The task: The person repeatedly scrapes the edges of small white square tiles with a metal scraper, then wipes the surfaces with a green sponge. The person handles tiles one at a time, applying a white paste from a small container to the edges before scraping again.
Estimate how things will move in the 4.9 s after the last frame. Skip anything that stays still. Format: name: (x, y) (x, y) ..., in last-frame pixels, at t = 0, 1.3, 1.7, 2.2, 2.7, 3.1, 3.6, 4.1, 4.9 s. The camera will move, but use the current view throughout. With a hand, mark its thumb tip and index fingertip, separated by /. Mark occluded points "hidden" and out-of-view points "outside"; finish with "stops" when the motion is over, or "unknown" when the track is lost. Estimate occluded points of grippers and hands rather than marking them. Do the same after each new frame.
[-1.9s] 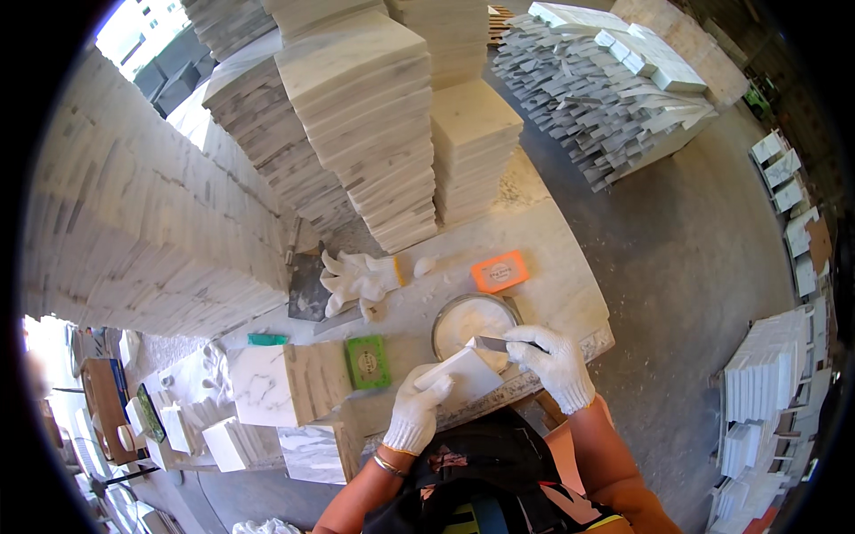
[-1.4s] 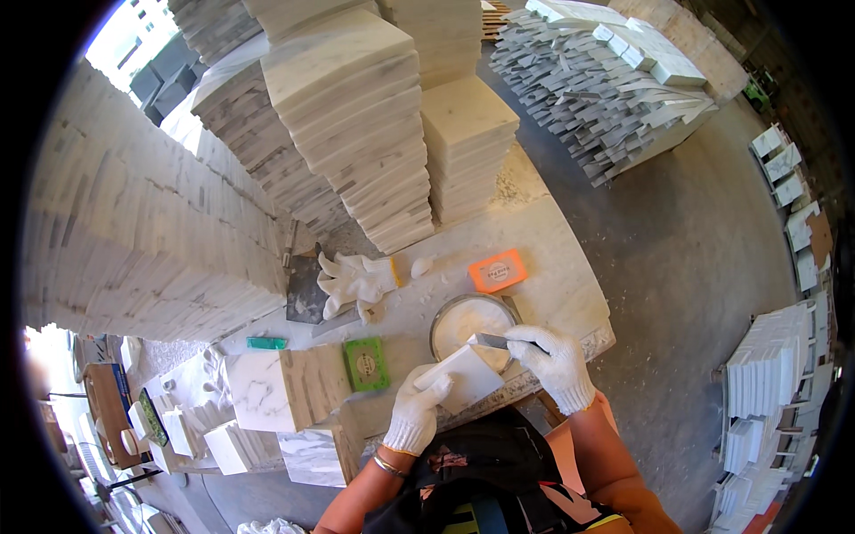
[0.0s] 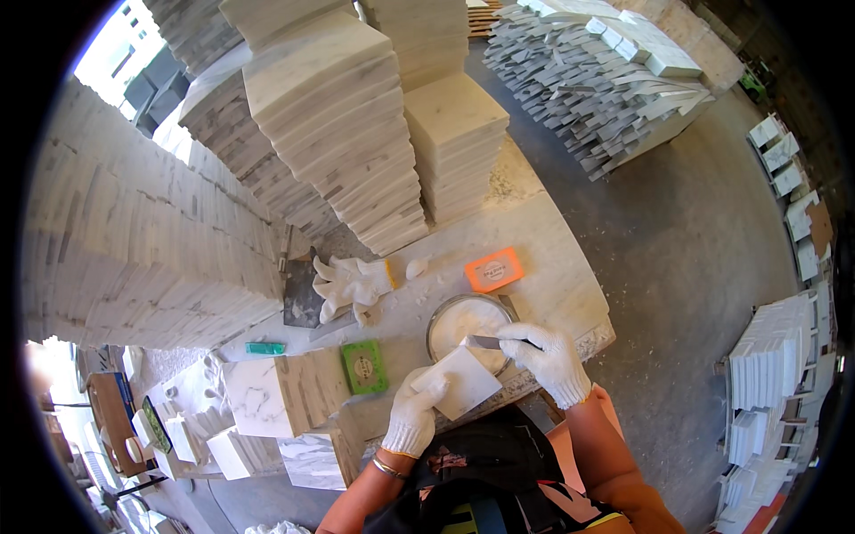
small white square tile: (461, 382) (459, 386) (451, 393) (439, 392) (443, 389) (445, 388) (442, 390) (443, 390) (433, 389)
small white squeeze bottle: (417, 267) (417, 267) (417, 267) (420, 267) (478, 310) (478, 352) (467, 359) (469, 360) (412, 280)
left hand: (441, 380)/(443, 368) (437, 385)/(438, 371) (427, 393)/(427, 377) (418, 393)/(420, 377) (425, 389)/(426, 372) (422, 390)/(421, 372) (420, 392)/(419, 374) (423, 392)/(420, 374) (412, 392)/(411, 376)
right hand: (507, 346)/(501, 337) (517, 336)/(513, 328) (497, 318)/(499, 304) (419, 270)/(418, 251) (479, 327)/(472, 301) (492, 363)/(489, 336) (484, 369)/(480, 346) (486, 368)/(484, 347) (417, 289)/(418, 274)

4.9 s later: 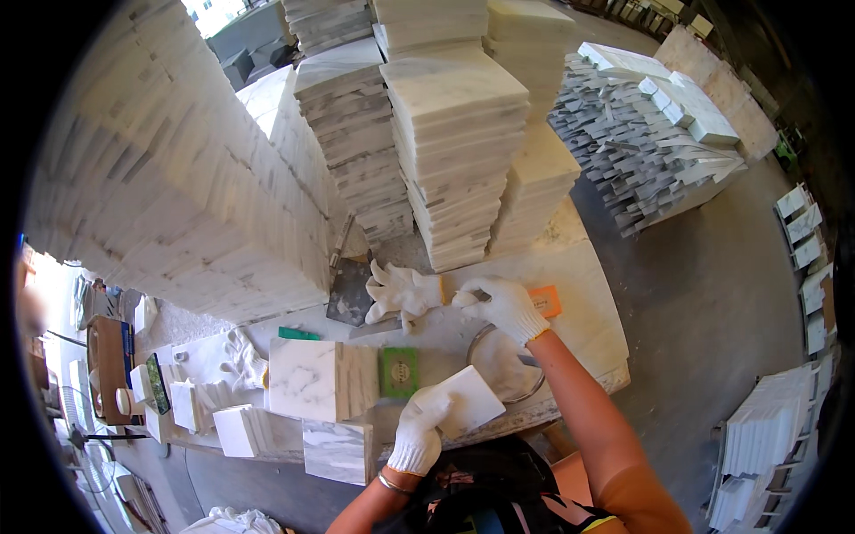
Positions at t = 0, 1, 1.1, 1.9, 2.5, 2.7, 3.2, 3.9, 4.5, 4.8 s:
small white square tile: (465, 402) (476, 395) (476, 395) (488, 395) stops
small white squeeze bottle: (464, 299) (460, 296) (460, 296) (460, 296) (460, 296) (460, 296) (460, 296) (474, 294) (528, 362) (526, 363)
left hand: (446, 401)/(445, 388) (463, 396)/(460, 379) (462, 396)/(460, 380) (474, 393)/(472, 380) (472, 391)/(470, 378) stops
right hand: (465, 308)/(467, 294) (533, 365)/(529, 358) (534, 365)/(530, 357) (547, 373)/(545, 364) (546, 370)/(545, 358) (545, 369)/(544, 359) (533, 358)/(531, 349) (471, 310)/(473, 298) (539, 379)/(536, 356) (537, 380)/(534, 358)

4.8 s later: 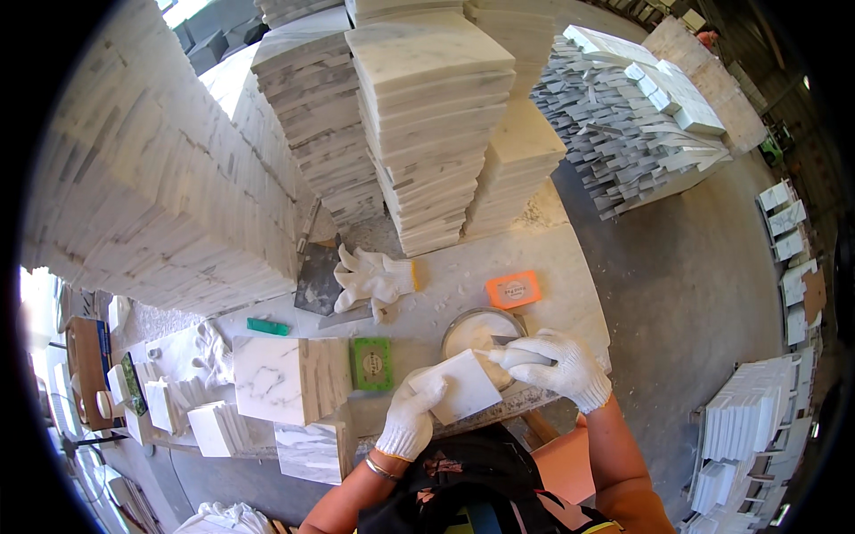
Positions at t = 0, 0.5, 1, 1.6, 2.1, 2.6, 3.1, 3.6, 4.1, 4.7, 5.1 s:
small white square tile: (460, 387) (458, 388) (459, 388) (459, 388) (449, 391) (451, 389) (445, 379) (449, 375) (412, 442) (317, 451) (321, 455)
metal scraper blade: (506, 339) (506, 339) (506, 339) (506, 339) (506, 339) (519, 341) (521, 347) (533, 348) (516, 360) (397, 448) (347, 462)
small white squeeze bottle: (504, 356) (502, 357) (503, 358) (506, 315) (443, 281) stops
right hand: (515, 373)/(512, 349) (513, 377)/(509, 353) (514, 374)/(509, 351) (502, 328)/(500, 311) (444, 285)/(440, 275) (524, 344)/(524, 331) (515, 346)/(506, 339) (530, 356)/(526, 343) (530, 369)/(530, 350) (441, 442)/(434, 422) (396, 453)/(389, 433)

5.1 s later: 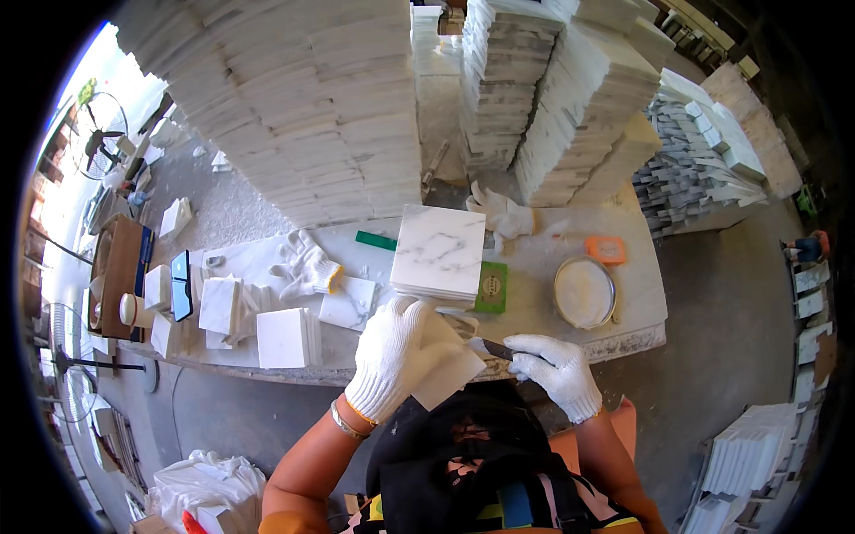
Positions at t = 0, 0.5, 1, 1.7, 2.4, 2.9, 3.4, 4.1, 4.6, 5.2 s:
small white square tile: (437, 362) (438, 359) (442, 355) (442, 355) (439, 361) (443, 362) (441, 364) (442, 354) (446, 347) (433, 356)
metal scraper blade: (496, 348) (473, 353) (477, 354) (472, 354) (475, 357) (478, 350) (468, 356) (513, 345) (489, 367) (447, 376)
left hand: (451, 346)/(433, 306) (448, 408)/(427, 340) (447, 401)/(429, 337) (448, 402)/(431, 338) (446, 400)/(428, 336) (447, 401)/(430, 334) (448, 401)/(432, 338) (459, 386)/(435, 312) (469, 392)/(405, 309) (431, 365)/(421, 337)
right hand: (518, 362)/(512, 344) (502, 362)/(494, 344) (506, 367)/(496, 348) (502, 371)/(492, 350) (495, 375)/(488, 351) (509, 361)/(498, 343) (493, 371)/(482, 353) (515, 365)/(515, 352) (504, 368)/(498, 363) (482, 363)/(478, 350)

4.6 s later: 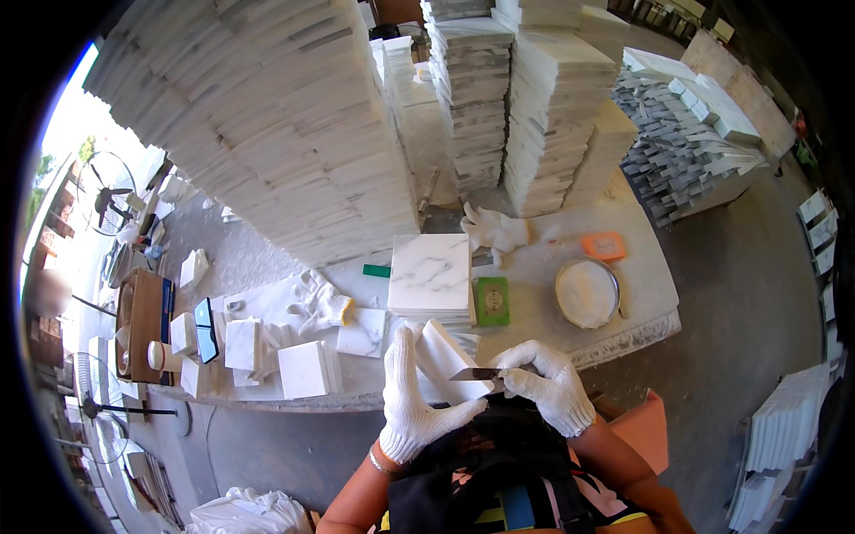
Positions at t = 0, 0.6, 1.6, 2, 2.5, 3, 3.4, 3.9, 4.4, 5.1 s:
small white square tile: (449, 362) (437, 372) (444, 372) (444, 374) (445, 377) (447, 377) (447, 380) (447, 381) (451, 382) (467, 390)
metal scraper blade: (480, 374) (454, 378) (438, 381) (453, 387) (451, 378) (468, 366) (474, 368) (478, 362) (508, 335) (500, 344)
left hand: (478, 403)/(406, 331) (436, 380)/(425, 355) (440, 377)/(436, 360) (438, 379)/(435, 361) (441, 384)/(435, 364) (445, 387)/(436, 371) (450, 391)/(438, 373) (450, 392)/(438, 376) (451, 394)/(439, 375) (466, 408)/(450, 385)
right hand: (504, 375)/(499, 372) (481, 372)/(476, 360) (477, 373)/(456, 361) (491, 384)/(471, 371) (493, 386)/(475, 368) (508, 387)/(487, 362) (505, 390)/(487, 359) (505, 395)/(492, 362) (533, 375)/(524, 339) (517, 383)/(522, 341)

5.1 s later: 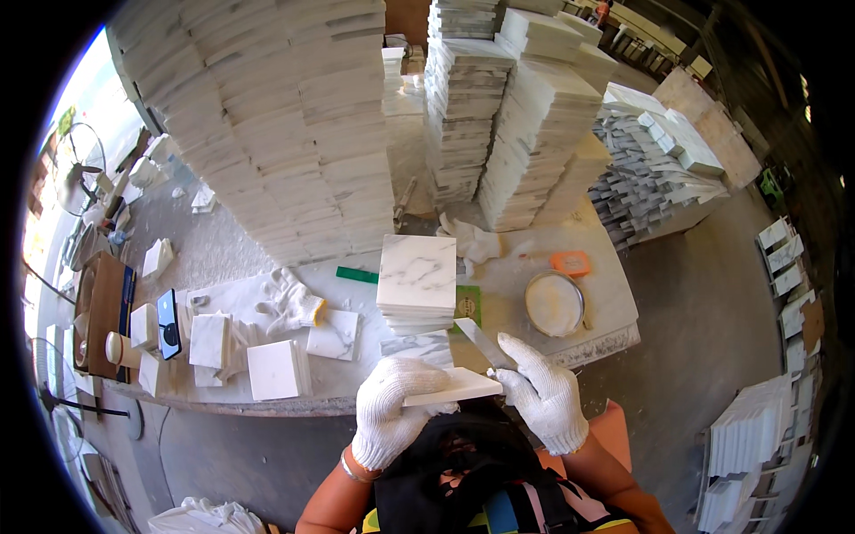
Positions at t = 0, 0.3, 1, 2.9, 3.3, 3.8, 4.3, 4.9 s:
small white square tile: (453, 387) (430, 373) (451, 421) (423, 367) stops
metal scraper blade: (484, 343) (503, 360) (461, 448) (439, 352) (419, 379) (437, 375) (416, 374) (435, 365)
left hand: (451, 405)/(438, 382) (430, 384)/(416, 362) (474, 408)/(482, 372) (430, 385)/(418, 361) (432, 372)/(420, 364) (427, 378)/(423, 361) (433, 369)/(423, 359) (434, 382)/(423, 360)
right hand: (499, 381)/(505, 340) (515, 395)/(521, 350) (487, 431)/(476, 415) (476, 351)/(460, 333) (451, 357)/(424, 356) (469, 364)/(450, 354) (449, 357)/(421, 350) (473, 360)/(454, 348)

